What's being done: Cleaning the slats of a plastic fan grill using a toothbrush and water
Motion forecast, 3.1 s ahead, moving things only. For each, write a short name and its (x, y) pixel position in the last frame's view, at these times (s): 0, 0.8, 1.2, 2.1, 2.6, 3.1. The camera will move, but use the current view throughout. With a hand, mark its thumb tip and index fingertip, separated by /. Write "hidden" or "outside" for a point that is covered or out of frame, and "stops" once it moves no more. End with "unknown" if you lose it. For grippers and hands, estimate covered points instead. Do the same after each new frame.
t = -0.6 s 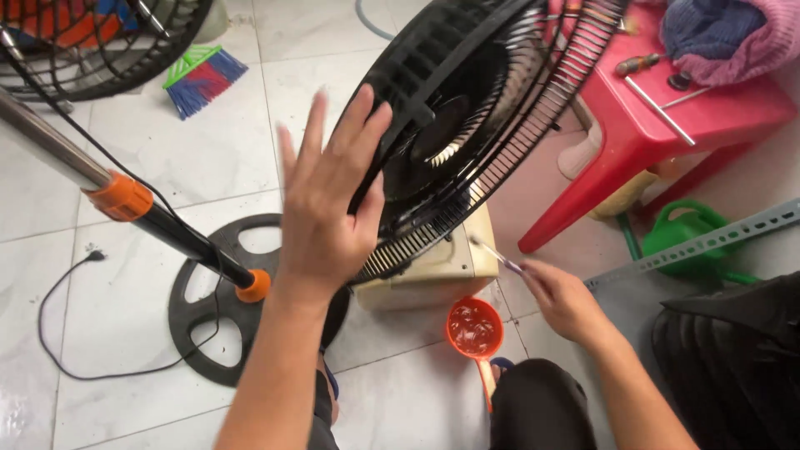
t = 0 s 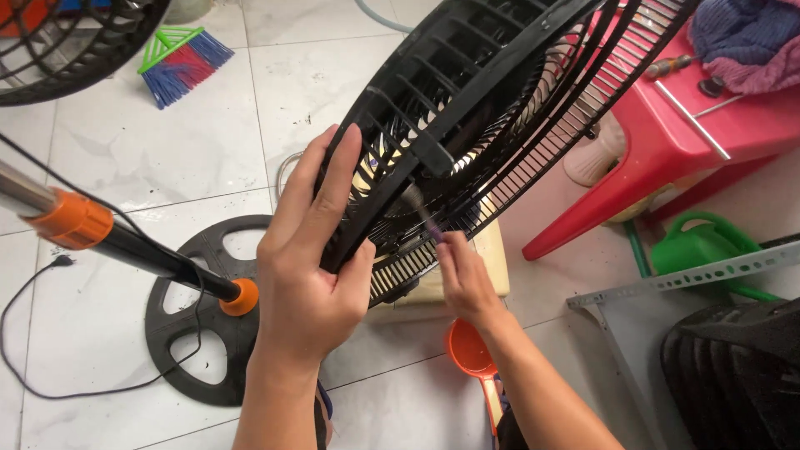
black plastic fan grill: (485, 125) (490, 103) (511, 110) (510, 103) (499, 105) (496, 109)
purple toothbrush: (432, 228) (428, 247) (448, 248) (443, 246) (457, 229) (441, 231)
left hand: (349, 236)/(353, 145) (343, 221)/(350, 156) (350, 226)/(363, 165) (358, 220)/(369, 159) (355, 220)/(366, 155) (355, 222)/(363, 157)
right hand: (439, 249)/(437, 254) (446, 257)/(444, 262) (457, 261)/(461, 280) (460, 257)/(457, 266) (460, 250)/(453, 259) (447, 251)/(438, 252)

